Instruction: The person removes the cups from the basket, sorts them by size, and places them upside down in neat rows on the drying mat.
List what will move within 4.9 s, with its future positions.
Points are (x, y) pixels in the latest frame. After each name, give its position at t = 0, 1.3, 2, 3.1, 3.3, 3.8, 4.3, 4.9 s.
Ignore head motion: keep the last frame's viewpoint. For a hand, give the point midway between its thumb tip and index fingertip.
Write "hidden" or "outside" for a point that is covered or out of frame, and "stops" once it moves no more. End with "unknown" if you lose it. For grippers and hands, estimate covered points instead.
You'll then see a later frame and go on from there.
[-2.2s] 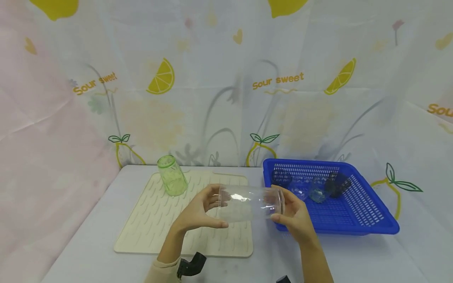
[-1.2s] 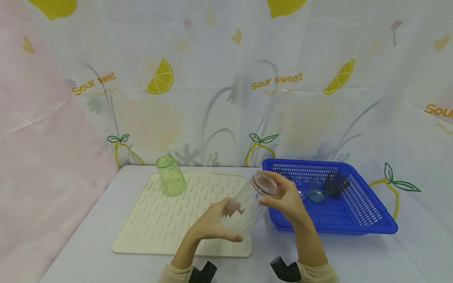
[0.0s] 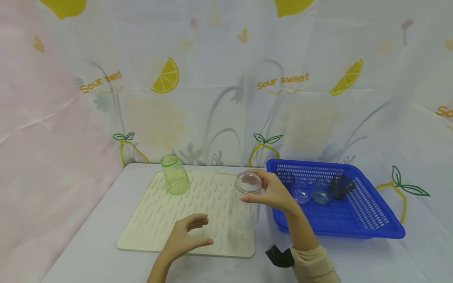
tall clear cup: (244, 206) (232, 195) (221, 183) (207, 176) stops
left hand: (206, 229) (127, 246) stops
right hand: (237, 187) (225, 177) (212, 168) (199, 162) (199, 163) (198, 163) (204, 171) (211, 172)

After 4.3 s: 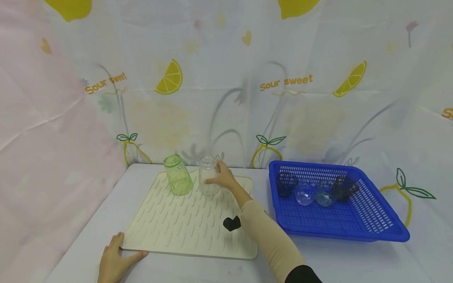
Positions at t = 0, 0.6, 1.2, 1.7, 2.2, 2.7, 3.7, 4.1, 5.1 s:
right hand: (206, 172) (214, 173) (226, 169) (246, 167) (263, 168) (281, 167) (285, 177) (284, 180) (283, 174)

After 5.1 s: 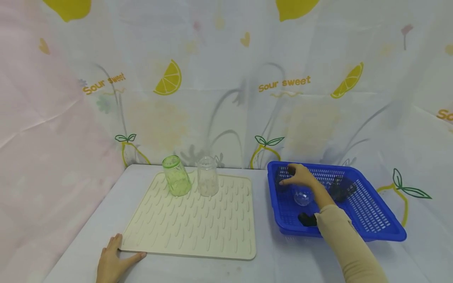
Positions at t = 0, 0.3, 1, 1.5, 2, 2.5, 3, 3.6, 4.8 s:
small smoky gray cup: (285, 180) (285, 174) (289, 174) (285, 184) (271, 193) (257, 197) (248, 201) (244, 203) (238, 204)
left hand: (127, 245) (127, 246) (126, 245) (126, 245) (127, 244) (152, 228) (193, 209) (227, 202) (234, 199)
right hand: (281, 175) (283, 169) (287, 168) (281, 180) (265, 188) (251, 193) (241, 196) (236, 200) (235, 205)

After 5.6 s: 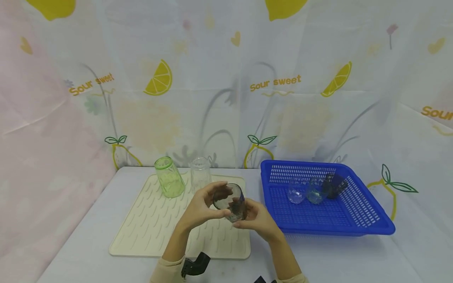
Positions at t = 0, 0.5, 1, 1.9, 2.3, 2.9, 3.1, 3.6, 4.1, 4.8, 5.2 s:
small smoky gray cup: (230, 202) (236, 203) (237, 206) (238, 207) (236, 203) (231, 200) (230, 196) (229, 191) (225, 186) (223, 182) (223, 183)
left hand: (225, 197) (221, 204) (229, 213) (223, 219) (189, 229) (133, 248) (122, 253) (117, 254) unknown
right hand: (229, 214) (241, 203) (241, 201) (234, 199) (231, 195) (226, 193) (225, 191) (226, 184) (222, 179) (217, 176) (217, 176)

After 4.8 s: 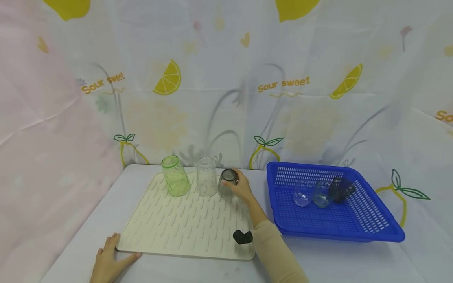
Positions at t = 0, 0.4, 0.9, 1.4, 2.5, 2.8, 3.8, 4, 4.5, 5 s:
small smoky gray cup: (228, 182) (228, 183) (228, 184) (228, 186) (225, 206) (225, 208) (225, 208) (224, 208) (229, 209) (230, 209)
right hand: (223, 176) (222, 176) (223, 179) (223, 180) (221, 203) (221, 205) (219, 207) (220, 207) (226, 208) (230, 210)

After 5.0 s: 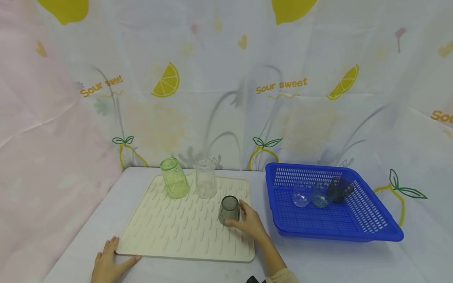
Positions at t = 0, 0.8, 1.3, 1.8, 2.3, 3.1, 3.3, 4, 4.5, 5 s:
small clear cup: (302, 195) (302, 195) (302, 195) (302, 195) (302, 195) (302, 195) (301, 194) (298, 190) (299, 181) (295, 179)
right hand: (230, 211) (265, 199) (296, 184) (309, 171) (305, 172) (296, 184) (296, 188) (294, 188) (294, 177) (294, 173)

